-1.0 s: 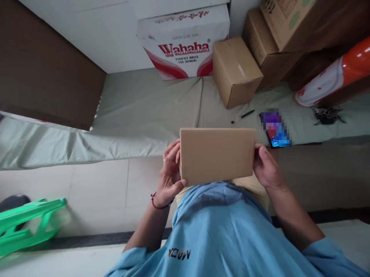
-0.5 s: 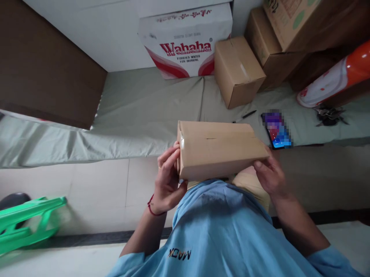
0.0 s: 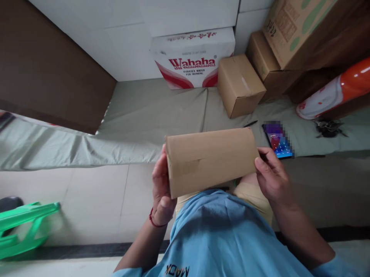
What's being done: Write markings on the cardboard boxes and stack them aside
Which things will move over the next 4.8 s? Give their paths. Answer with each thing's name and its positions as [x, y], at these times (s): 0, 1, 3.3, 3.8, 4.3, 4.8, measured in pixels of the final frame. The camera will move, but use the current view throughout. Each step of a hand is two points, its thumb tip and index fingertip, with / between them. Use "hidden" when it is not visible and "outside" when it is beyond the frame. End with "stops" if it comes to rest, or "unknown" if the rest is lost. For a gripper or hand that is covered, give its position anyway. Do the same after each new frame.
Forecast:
small brown cardboard box: [212, 162] [196, 144] [211, 152] [209, 153] stops
left hand: [166, 201]/[164, 160] [165, 149]/[168, 146] [216, 145]/[217, 133] stops
right hand: [256, 158]/[250, 150] [233, 151]/[228, 149] [226, 148]/[221, 145] [261, 140]/[260, 137] [268, 145]/[286, 143] [267, 143]/[284, 136]

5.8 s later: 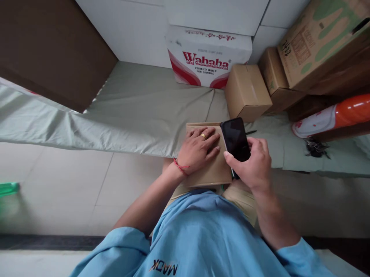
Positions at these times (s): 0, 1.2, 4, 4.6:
small brown cardboard box: [208, 155] [208, 157] [107, 65] [105, 59]
black smartphone: [236, 142] [231, 139] [272, 152] [272, 152]
left hand: [218, 148]/[220, 136] [217, 148]/[217, 140] [89, 54]/[73, 39] [127, 89]/[124, 82]
right hand: [226, 151]/[242, 141] [222, 146]/[243, 136] [221, 178]/[218, 176] [219, 177]/[216, 177]

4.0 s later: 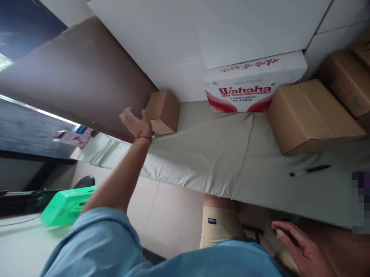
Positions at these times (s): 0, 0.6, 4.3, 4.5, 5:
small brown cardboard box: [309, 117] [309, 117] [251, 167] [240, 172] [248, 228]
left hand: [153, 108]/[145, 101] [174, 126]/[173, 120] [205, 172]/[218, 171] [198, 174]/[215, 169] unknown
right hand: [277, 233]/[271, 226] [273, 231]/[267, 226] [304, 214]/[305, 183] [294, 244]/[298, 206] [314, 276]/[317, 196]

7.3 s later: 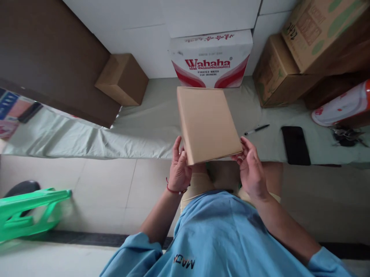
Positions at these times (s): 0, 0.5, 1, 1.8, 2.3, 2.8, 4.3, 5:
small brown cardboard box: [208, 125] [204, 146] [225, 164] [225, 164] [223, 162] [219, 145] [221, 136] [219, 138]
black marker pen: [257, 129] [257, 129] [257, 129] [257, 129] [257, 129] [257, 129] [259, 121] [215, 75]
right hand: [247, 153]/[241, 138] [246, 150]/[245, 137] [248, 143]/[243, 132] [232, 135]/[227, 119] unknown

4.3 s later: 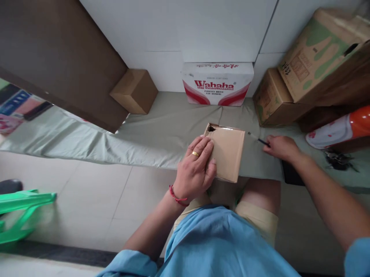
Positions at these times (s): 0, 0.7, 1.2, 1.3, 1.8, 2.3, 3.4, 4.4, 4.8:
black smartphone: [293, 171] [293, 171] [293, 171] [293, 171] [293, 171] [293, 171] [293, 171] [291, 162] [292, 163]
black marker pen: [259, 139] [232, 108] [226, 109] [226, 110] [226, 111] [227, 110] [274, 122] [251, 150] [251, 150]
left hand: [212, 160]/[217, 141] [214, 159]/[218, 143] [214, 160]/[219, 143] [214, 159]/[218, 143] [214, 159]/[217, 143] [214, 159]/[216, 144] [213, 159]/[216, 143] [220, 162]/[222, 145] [216, 180]/[220, 160]
right hand: [264, 143]/[268, 145] [209, 116]/[216, 124] [206, 122]/[214, 126] [207, 122]/[214, 126] [207, 123]/[213, 127] [209, 123]/[215, 128] [262, 121]/[259, 133] [281, 163]/[301, 165] [282, 165]/[299, 168]

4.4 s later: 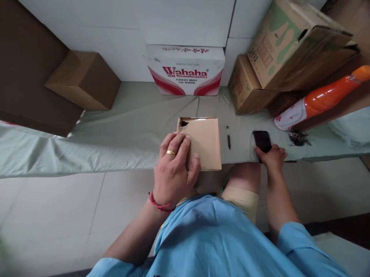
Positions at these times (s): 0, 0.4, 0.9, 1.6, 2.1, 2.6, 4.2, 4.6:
small brown cardboard box: [200, 144] [198, 145] [197, 155] [213, 140] [184, 154] [182, 152] [130, 154] [118, 157]
black smartphone: [263, 145] [263, 146] [217, 148] [203, 164] [260, 143] [263, 140] [255, 144] [255, 144]
left hand: [194, 155]/[194, 137] [193, 173]/[193, 152] [196, 171]/[200, 154] [206, 170]/[205, 158] [174, 180]/[163, 170] [163, 177]/[155, 167] unknown
right hand: [255, 147]/[271, 146] [256, 149]/[270, 149] [208, 163]/[229, 137] [192, 164]/[220, 141] [252, 146]/[268, 144] [254, 141]/[268, 139] [170, 164]/[156, 154] [143, 178]/[114, 179]

